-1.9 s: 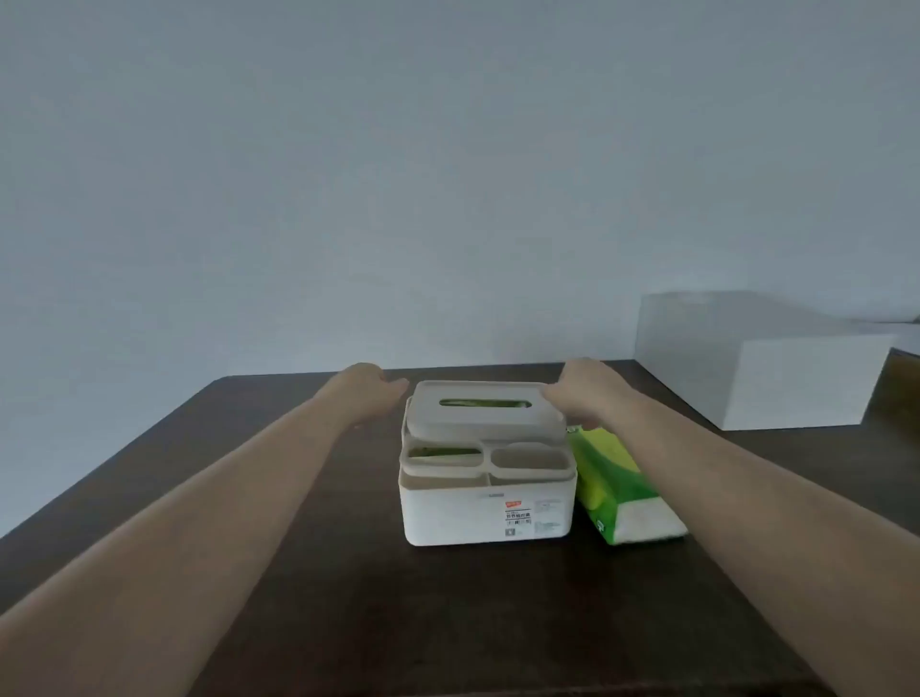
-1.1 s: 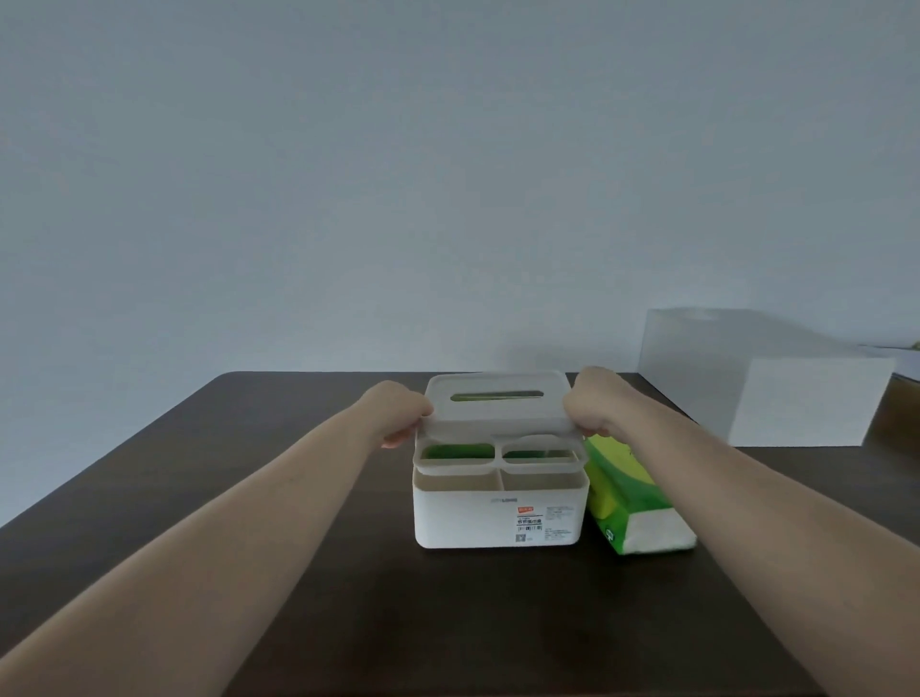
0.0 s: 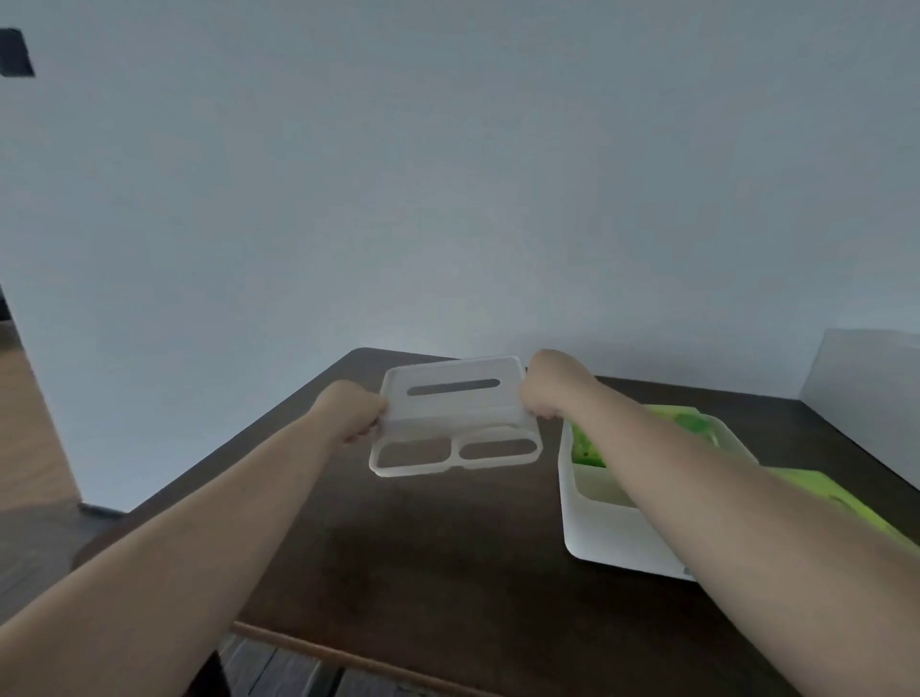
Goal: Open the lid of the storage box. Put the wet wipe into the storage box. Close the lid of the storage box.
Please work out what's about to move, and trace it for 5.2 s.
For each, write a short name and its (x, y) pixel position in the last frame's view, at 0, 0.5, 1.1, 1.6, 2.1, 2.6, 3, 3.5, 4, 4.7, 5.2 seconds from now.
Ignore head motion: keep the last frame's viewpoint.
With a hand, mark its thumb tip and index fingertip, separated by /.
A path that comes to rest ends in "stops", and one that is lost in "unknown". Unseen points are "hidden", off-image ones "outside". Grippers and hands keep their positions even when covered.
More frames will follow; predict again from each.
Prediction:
white slotted box lid: (456, 414) (439, 459) (471, 470) stops
flat green wipe pack: (647, 434) (647, 434) (647, 434) (647, 434) (654, 437) (648, 349) (591, 370) (576, 400) (563, 410) (575, 416) (575, 416)
thick green wipe pack: (837, 503) (837, 503) (837, 503) (837, 503) (837, 503) (849, 556) (837, 458) (709, 391) (674, 439) stops
left hand: (375, 412)/(375, 423) (354, 456)/(355, 457) (375, 425)/(370, 437) (532, 402)/(525, 414) (633, 431)/(624, 422) (609, 332)/(600, 329) (543, 358)/(539, 363) (536, 398)/(539, 404) (539, 409)/(540, 405) (485, 396)/(491, 394) (372, 439)/(371, 449)
right hand: (549, 401)/(545, 406) (515, 446)/(515, 449) (525, 431)/(524, 450) (663, 383)/(651, 382) (755, 426)/(777, 440) (770, 537)/(777, 465) (775, 446)/(794, 383) (674, 400)/(668, 314) (654, 467)/(594, 398) (593, 376)/(587, 380) (509, 429)/(509, 431)

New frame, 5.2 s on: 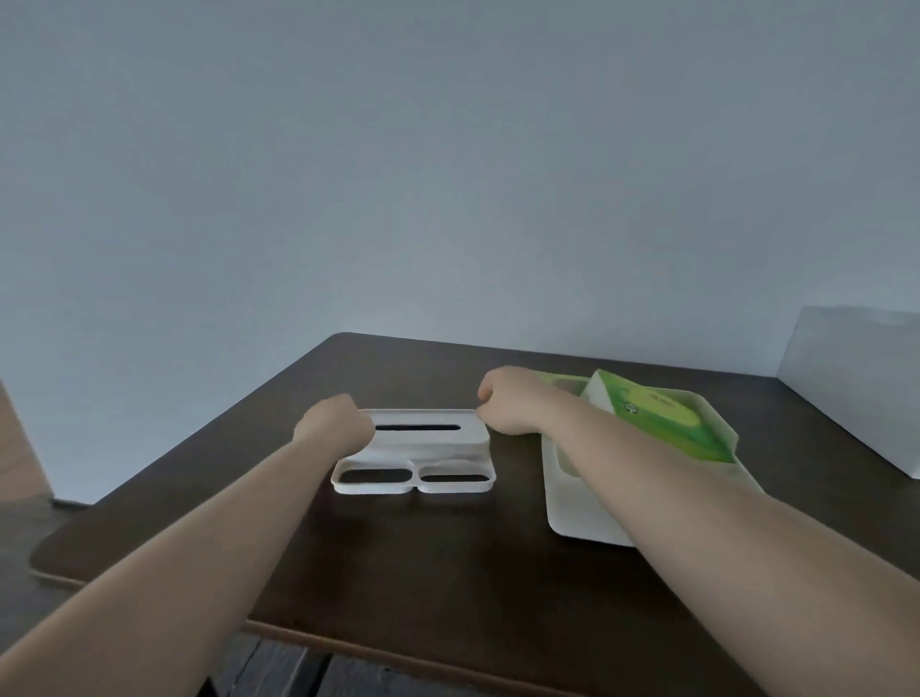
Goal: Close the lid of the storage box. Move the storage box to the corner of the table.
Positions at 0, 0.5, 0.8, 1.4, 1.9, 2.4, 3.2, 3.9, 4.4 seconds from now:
white slotted box lid: (414, 447) (423, 441) (469, 376) (657, 395) (655, 427) (646, 433) (639, 432) (635, 433) (643, 428)
white storage box: (640, 474) (640, 474) (640, 474) (640, 474) (640, 474) (640, 474) (640, 474) (640, 474) (648, 492)
left hand: (352, 422)/(351, 433) (350, 423)/(341, 422) (407, 347)/(388, 374) (567, 341)/(565, 364) (553, 380)/(564, 381) (543, 384)/(555, 388) (541, 384)/(556, 392) (548, 380)/(564, 375) (566, 384)/(559, 407)
right hand: (491, 409)/(492, 412) (473, 428)/(478, 431) (517, 333)/(529, 337) (728, 379)/(734, 392) (742, 412)/(746, 425) (739, 419)/(739, 429) (711, 411)/(697, 418) (713, 407)/(691, 413) (696, 398)/(703, 398)

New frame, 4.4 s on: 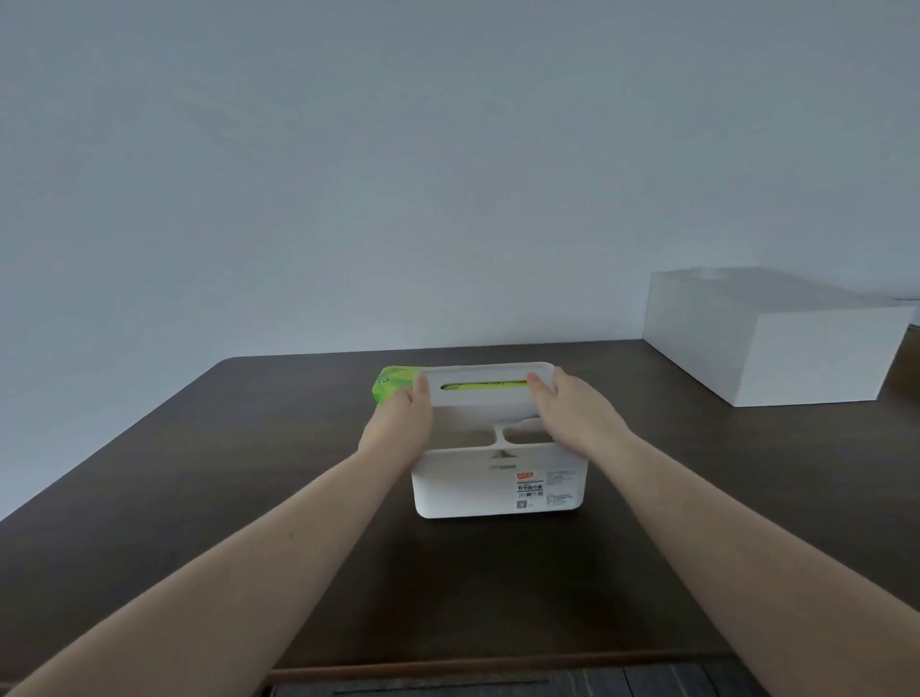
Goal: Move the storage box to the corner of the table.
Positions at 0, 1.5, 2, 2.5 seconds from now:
white slotted box lid: (490, 405) (502, 399) (592, 332) (613, 314)
white storage box: (497, 463) (507, 454) (596, 373) (615, 345)
thick green wipe pack: (486, 387) (511, 381) (602, 310) (617, 298)
left hand: (417, 376)/(423, 399) (420, 423)/(423, 448) unknown
right hand: (533, 370)/(550, 369) (594, 445)/(592, 451) (666, 366)/(668, 370) (670, 341)/(664, 347)

